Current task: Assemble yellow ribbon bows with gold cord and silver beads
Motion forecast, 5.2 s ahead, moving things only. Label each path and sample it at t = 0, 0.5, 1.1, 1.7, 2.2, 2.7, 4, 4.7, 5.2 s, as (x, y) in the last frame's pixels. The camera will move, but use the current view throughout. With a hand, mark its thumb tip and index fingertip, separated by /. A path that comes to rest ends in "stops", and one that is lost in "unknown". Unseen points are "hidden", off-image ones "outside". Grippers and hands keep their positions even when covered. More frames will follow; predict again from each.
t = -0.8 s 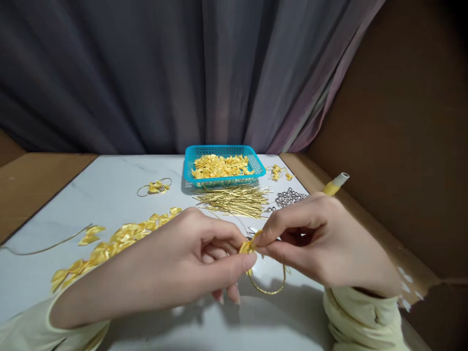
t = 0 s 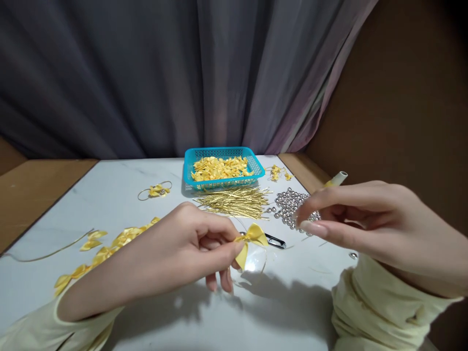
yellow ribbon bow with gold cord loop and silver bead: (249, 240) (246, 237) (244, 245) (244, 258) (246, 261) (247, 260) (252, 256) (259, 256) (261, 257)
left hand: (240, 253)/(240, 276) (238, 251)/(238, 272) (229, 258)/(210, 281) (229, 264)/(219, 290) (235, 264)/(228, 290) (239, 282)/(241, 256) (244, 266)/(245, 261) (245, 252)/(249, 259) (246, 254)/(257, 261)
right hand: (306, 229)/(302, 228) (261, 248)/(261, 261) (256, 260)/(271, 264) (258, 261)/(250, 271) (265, 260)/(252, 272) (267, 257)/(258, 270) (273, 254)/(264, 268) (278, 253)/(270, 269) (282, 254)/(274, 270)

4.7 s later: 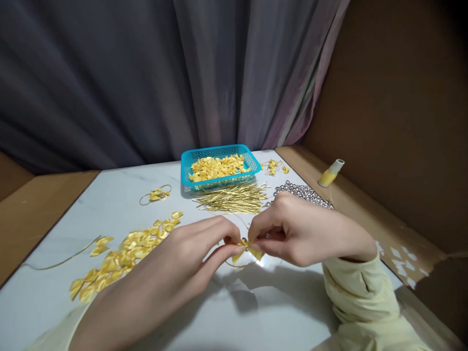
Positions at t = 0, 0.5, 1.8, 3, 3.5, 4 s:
yellow ribbon bow with gold cord loop and silver bead: (247, 249) (248, 250) (249, 237) (239, 236) stops
left hand: (233, 246)/(238, 252) (234, 248)/(243, 253) (247, 240)/(245, 251) (236, 239)/(238, 254) (236, 244)/(236, 257) (235, 245)/(235, 261)
right hand: (265, 245)/(258, 260) (268, 245)/(261, 261) (260, 236)/(261, 246) (248, 238)/(244, 239) (251, 237)/(244, 244) (247, 238)/(243, 239)

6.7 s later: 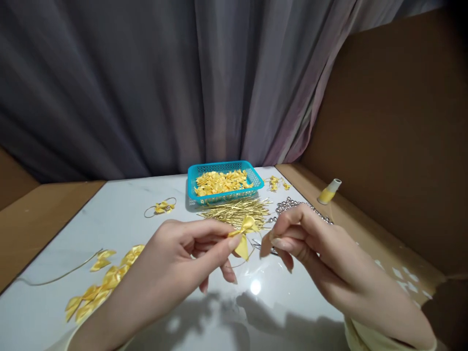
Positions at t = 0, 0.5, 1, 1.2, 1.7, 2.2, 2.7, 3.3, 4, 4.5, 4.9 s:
yellow ribbon bow with gold cord loop and silver bead: (244, 233) (246, 227) (253, 228) (254, 227) (257, 228) (257, 228) (258, 228) (259, 228) (260, 229) (257, 227) (261, 229)
left hand: (242, 240)/(242, 251) (244, 235)/(245, 242) (253, 237)/(248, 243) (253, 237)/(250, 242) (253, 236)/(253, 249) (252, 238)/(253, 249) (253, 236)/(255, 248) (252, 239)/(258, 247) (252, 239)/(259, 246) (247, 240)/(255, 240) (251, 240)/(267, 246)
right hand: (289, 246)/(266, 235) (275, 242)/(265, 243) (273, 259)/(262, 266) (274, 259)/(265, 265) (275, 260)/(266, 270) (275, 261)/(266, 271) (276, 263)/(268, 272) (276, 261)/(269, 271) (273, 264)/(268, 271) (270, 259)/(262, 266) (265, 252)/(262, 261)

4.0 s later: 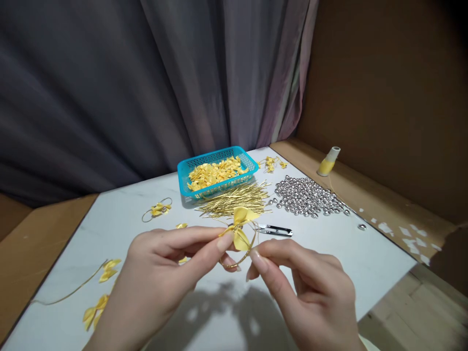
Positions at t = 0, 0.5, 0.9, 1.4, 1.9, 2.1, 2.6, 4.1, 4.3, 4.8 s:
left hand: (232, 239)/(240, 246) (228, 239)/(238, 238) (231, 239)/(247, 245) (232, 238)/(244, 247) (230, 238)/(237, 250) (232, 241)/(239, 260) (230, 244)/(240, 260) (230, 244)/(243, 259) (230, 244)/(245, 256) (232, 240)/(248, 252)
right hand: (261, 260)/(253, 271) (257, 255)/(247, 266) (250, 249)/(247, 260) (252, 247)/(248, 259) (254, 248)/(249, 260) (257, 248)/(250, 262) (267, 251)/(253, 263) (251, 251)/(247, 264) stops

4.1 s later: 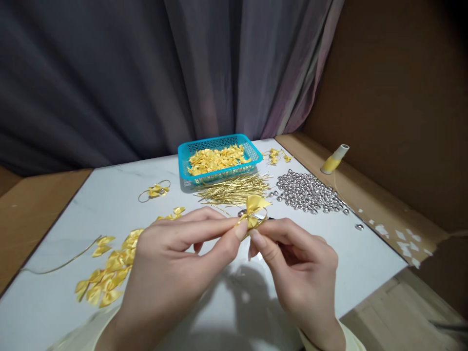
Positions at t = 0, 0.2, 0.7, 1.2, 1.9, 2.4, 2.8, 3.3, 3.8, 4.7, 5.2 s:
left hand: (235, 228)/(250, 243) (235, 227)/(252, 241) (238, 224)/(256, 237) (238, 225)/(245, 242) (239, 225)/(246, 246) (239, 227)/(249, 243) (241, 225)/(251, 238) (240, 224)/(248, 240) (240, 228)/(250, 240) (238, 229)/(252, 241) (242, 233)/(268, 239)
right hand: (257, 237)/(253, 249) (257, 236)/(252, 248) (259, 238)/(254, 251) (261, 239)/(254, 251) (264, 239)/(259, 252) (263, 239)/(260, 253) (270, 240)/(268, 255) (269, 237)/(264, 254) (271, 238)/(269, 255) (273, 240)/(268, 259) (270, 240)/(265, 253)

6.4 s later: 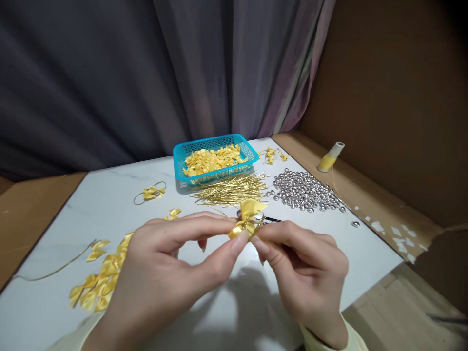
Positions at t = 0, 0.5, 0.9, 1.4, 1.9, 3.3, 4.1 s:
yellow ribbon bow with gold cord loop and silver bead: (248, 218) (243, 218) (243, 219) (245, 218) (251, 215) (252, 221) (251, 236)
left hand: (231, 241)/(244, 237) (234, 239)/(242, 238) (232, 235)/(240, 237) (229, 234)/(240, 237) (229, 232)/(247, 238) (231, 235)/(244, 242) (235, 242)/(247, 260)
right hand: (261, 241)/(256, 255) (265, 240)/(257, 254) (267, 241)/(258, 255) (266, 241)/(262, 258) (275, 243)/(268, 259) (268, 239)/(265, 256) (288, 237)/(289, 241)

